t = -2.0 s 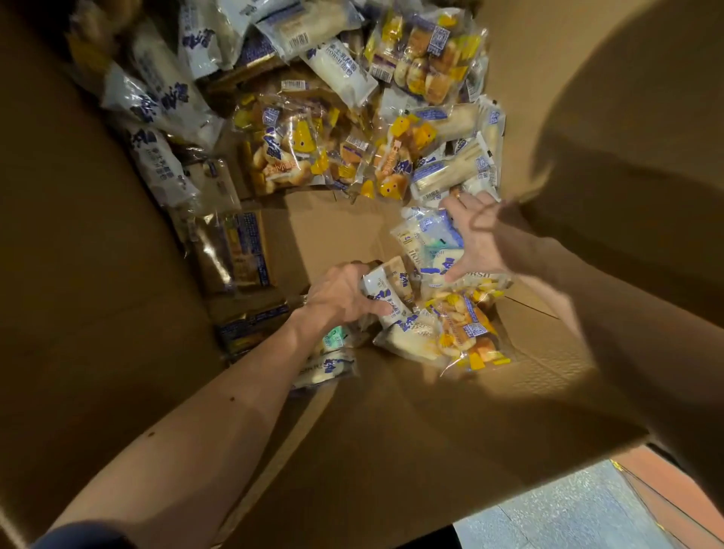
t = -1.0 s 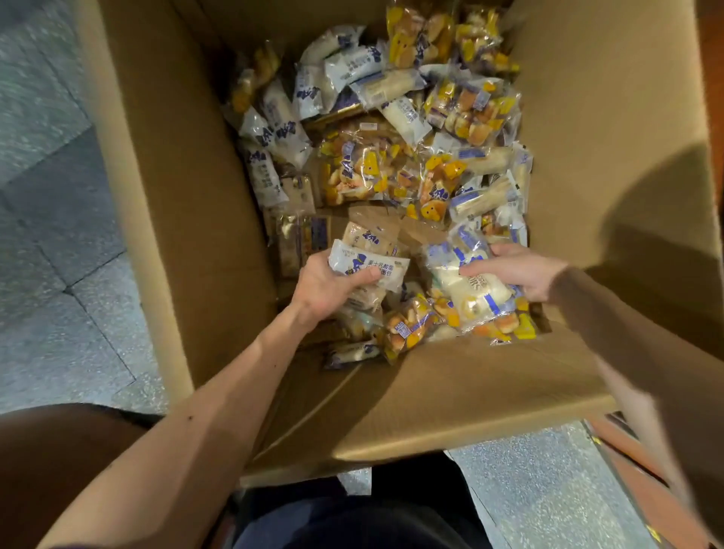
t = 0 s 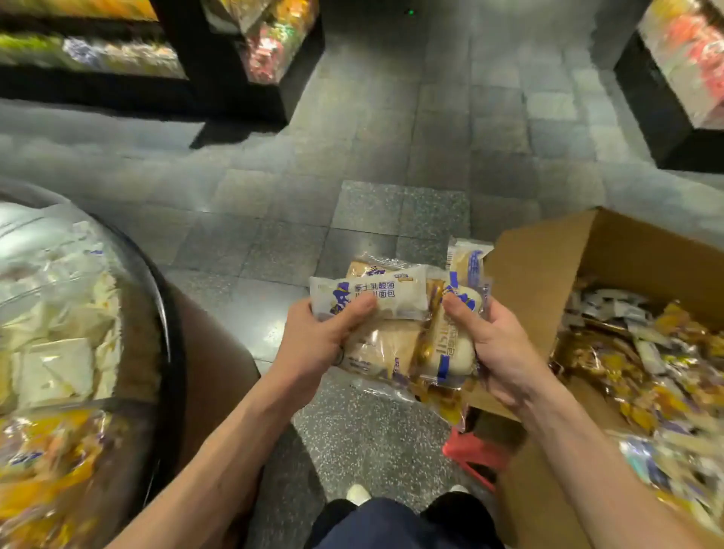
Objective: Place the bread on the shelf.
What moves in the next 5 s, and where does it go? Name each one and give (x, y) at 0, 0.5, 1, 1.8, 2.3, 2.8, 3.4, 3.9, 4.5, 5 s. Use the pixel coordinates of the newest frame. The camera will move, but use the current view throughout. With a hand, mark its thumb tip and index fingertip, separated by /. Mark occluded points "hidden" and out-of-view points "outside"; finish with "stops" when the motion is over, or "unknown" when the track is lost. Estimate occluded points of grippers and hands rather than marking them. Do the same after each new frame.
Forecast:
small white bread packet with blue logo: (370, 295) (82, 304) (30, 219) outside outside outside hidden hidden hidden hidden
square brown toast packet: (382, 334) (134, 327) (83, 238) (38, 180) (21, 187) (9, 188) outside (18, 350) outside outside
white bread packet with blue stripe: (452, 337) (89, 289) (76, 168) (17, 126) (3, 138) outside outside outside outside outside
yellow bear-print bag of mini buns: (443, 396) (192, 344) (146, 221) (79, 160) (56, 159) (40, 157) (21, 191) (31, 289) outside outside
small white bread packet with blue logo: (467, 266) (129, 220) (63, 147) (6, 127) outside outside outside outside outside outside
left hand: (375, 304)/(380, 308) (81, 314)/(70, 315) (10, 209)/(37, 227) outside (12, 245)/(11, 254) (6, 241)/(1, 249) outside (15, 343)/outside outside outside
right hand: (447, 304)/(437, 291) (92, 277)/(152, 262) (74, 182)/(80, 193) (20, 147)/(27, 154) outside/(3, 171) outside outside outside outside outside

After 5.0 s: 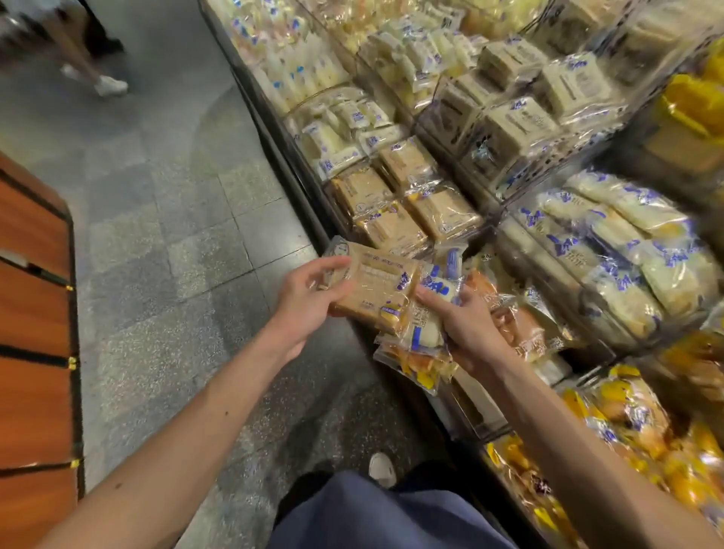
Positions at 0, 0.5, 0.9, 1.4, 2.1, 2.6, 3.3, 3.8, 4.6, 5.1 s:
square brown toast packet: (374, 286) (356, 196) (365, 180) (365, 180) (365, 180) (365, 180) hidden hidden hidden hidden
white bread packet with blue stripe: (428, 315) (410, 242) (393, 221) (407, 216) (527, 222) (634, 250) (673, 232) (672, 230) (672, 230) hidden
yellow bear-print bag of mini buns: (416, 362) (390, 289) (369, 268) (376, 261) (493, 282) (639, 327) (640, 342) (626, 380) outside outside
small white bread packet with blue logo: (449, 264) (441, 205) (429, 190) (447, 181) (579, 222) outside outside outside outside hidden
left hand: (352, 285)/(355, 260) (345, 184)/(355, 167) (357, 173)/(366, 164) (392, 164)/(407, 159) (552, 222)/(536, 194) (637, 230)/(662, 217) (705, 245)/(714, 219) outside/(708, 328) outside outside
right hand: (414, 292)/(419, 284) (406, 221)/(415, 224) (390, 197)/(403, 204) (406, 188)/(420, 197) (538, 220)/(534, 231) (697, 260)/(710, 269) (719, 294)/outside (712, 337)/(716, 345) outside outside

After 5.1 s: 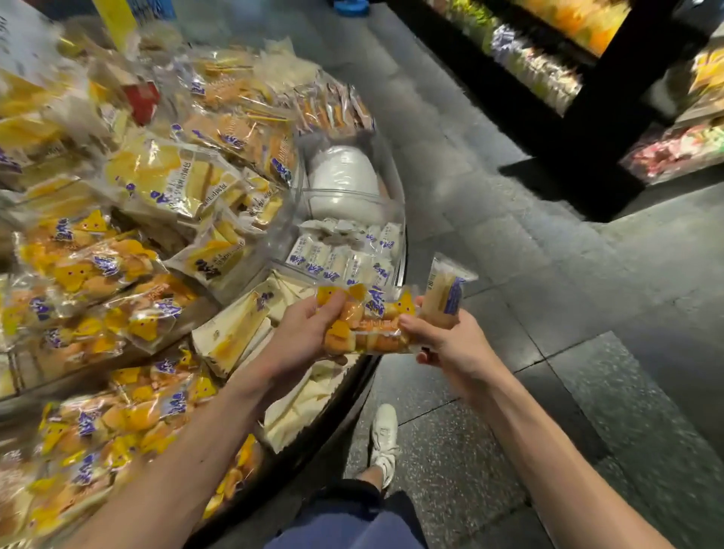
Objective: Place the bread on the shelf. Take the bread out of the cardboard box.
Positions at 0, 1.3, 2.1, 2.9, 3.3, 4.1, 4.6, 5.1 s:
yellow bear-print bag of mini buns: (369, 319) (334, 179) (329, 174) (330, 174) (330, 174) (330, 174) (330, 174) hidden
small white bread packet with blue logo: (446, 290) (338, 136) (329, 152) (405, 196) (372, 221) (378, 223) (378, 223) hidden
left hand: (345, 293)/(359, 312) (354, 163)/(327, 163) (330, 141)/(321, 158) (401, 196)/(401, 199) (373, 219)/(366, 228) (373, 218)/(372, 225) (597, 253)/(625, 258) outside
right hand: (398, 320)/(409, 305) (347, 154)/(345, 148) (338, 155)/(334, 148) (410, 190)/(400, 183) (391, 216)/(372, 209) (383, 201)/(374, 200) (574, 230)/(549, 236) outside

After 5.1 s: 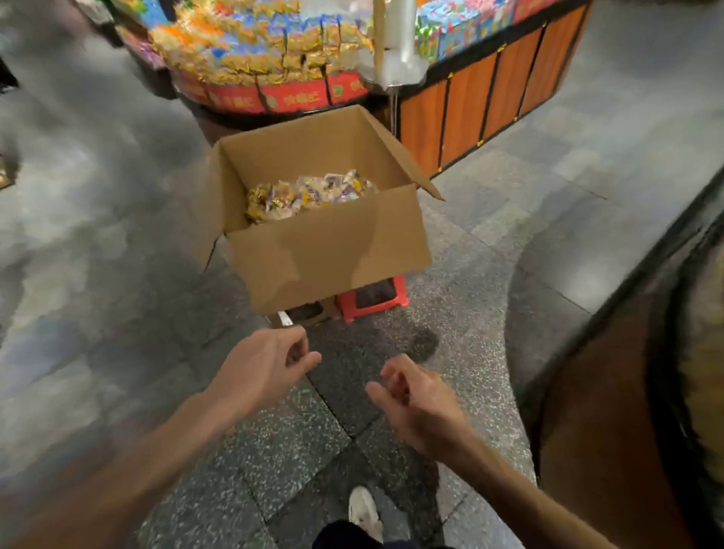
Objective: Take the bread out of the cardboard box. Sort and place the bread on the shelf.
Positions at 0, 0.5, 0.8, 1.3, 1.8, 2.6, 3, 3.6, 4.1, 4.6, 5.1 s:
small white bread packet with blue logo: hidden hidden hidden (260, 215) (271, 228) (273, 216) (272, 177) (347, 148) (560, 248) outside outside
small white bread packet with blue logo: hidden hidden hidden hidden hidden hidden (260, 176) (329, 140) (532, 217) outside outside
small white bread packet with clear back: hidden hidden hidden (273, 209) (273, 209) (280, 203) (290, 186) (356, 177) (532, 277) outside outside
yellow bear-print bag of mini buns: hidden hidden hidden (299, 211) (306, 224) (309, 207) (316, 166) (375, 173) (549, 306) outside outside
yellow bear-print bag of mini buns: hidden hidden hidden hidden (310, 218) (314, 201) (312, 160) (386, 156) (587, 287) outside outside
left hand: (318, 354)/(302, 364) (284, 238)/(276, 238) (279, 208)/(275, 212) (269, 213)/(249, 219) (285, 223)/(260, 236) (278, 217)/(271, 218) (280, 185)/(276, 184) (344, 156)/(354, 166) (537, 269)/(542, 266) outside outside
right hand: (368, 384)/(381, 380) (303, 236)/(317, 229) (304, 203)/(310, 199) (300, 217)/(311, 217) (295, 229)/(317, 231) (301, 211)/(315, 218) (308, 177)/(312, 178) (364, 192)/(374, 180) (530, 292)/(553, 302) outside outside

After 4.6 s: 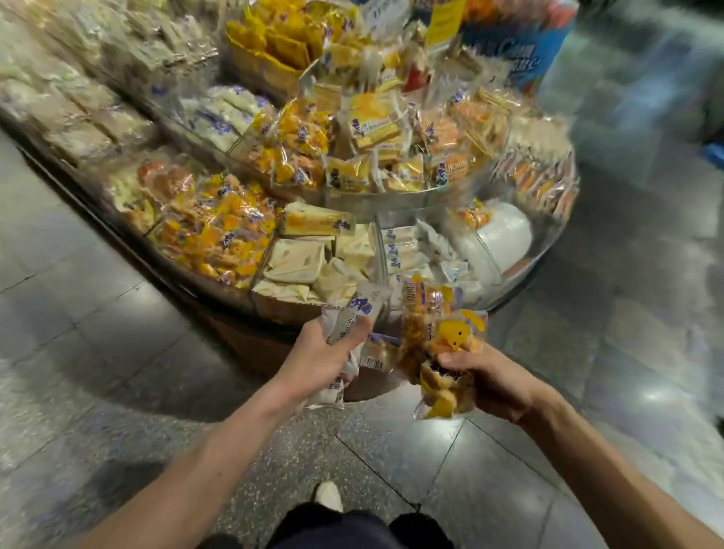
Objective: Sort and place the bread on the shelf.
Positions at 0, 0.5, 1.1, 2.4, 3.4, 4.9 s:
small white bread packet with blue logo: (358, 315) (422, 281) (443, 267) (411, 278) (441, 279) (410, 278)
small white bread packet with blue logo: (333, 331) (405, 278) (429, 262) (418, 290) stops
small white bread packet with clear back: (380, 354) (470, 267) (489, 235) (511, 233) (506, 240) (505, 244)
yellow bear-print bag of mini buns: (451, 362) (514, 267) (530, 225) (548, 221) (544, 230) (544, 229)
yellow bear-print bag of mini buns: (427, 315) (492, 239) (500, 210) (519, 208) (516, 213) (513, 210)
left hand: (372, 312)/(366, 331) (440, 279)/(422, 263) (462, 246)/(447, 237) (463, 268)/(456, 270) (452, 247)/(459, 243) (497, 245)/(488, 251)
right hand: (432, 362)/(423, 368) (500, 278)/(490, 270) (515, 231)/(496, 228) (539, 224)/(513, 223) (538, 233)/(508, 228) (533, 232)/(513, 232)

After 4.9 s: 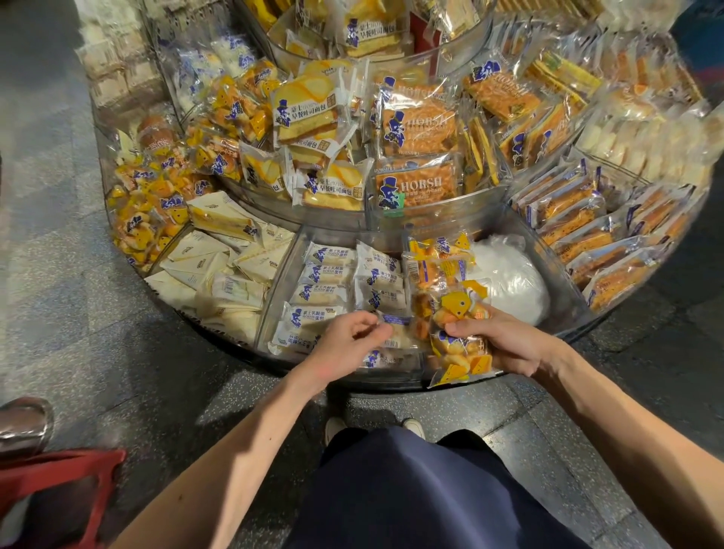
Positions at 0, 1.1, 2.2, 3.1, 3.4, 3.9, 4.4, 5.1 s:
small white bread packet with clear back: (396, 332) (336, 296) (332, 249) stops
yellow bear-print bag of mini buns: (457, 334) (414, 295) (376, 285) (518, 227) (589, 216) (620, 189) (599, 199) (517, 273)
yellow bear-print bag of mini buns: (439, 283) (396, 248) (371, 244) (446, 234) (496, 251) (518, 217) (494, 235) (494, 234)
left hand: (389, 327)/(388, 327) (326, 310)/(325, 271) (328, 255)/(324, 244) (426, 217)/(430, 235) (498, 273)/(499, 231) (512, 237)/(508, 197) (476, 257)/(480, 243) (492, 247)/(482, 237)
right hand: (444, 330)/(432, 314) (416, 300)/(392, 291) (361, 277)/(362, 266) (534, 225)/(498, 224) (594, 203)/(553, 212) (636, 170)/(572, 186) (594, 183)/(555, 199) (516, 279)/(509, 254)

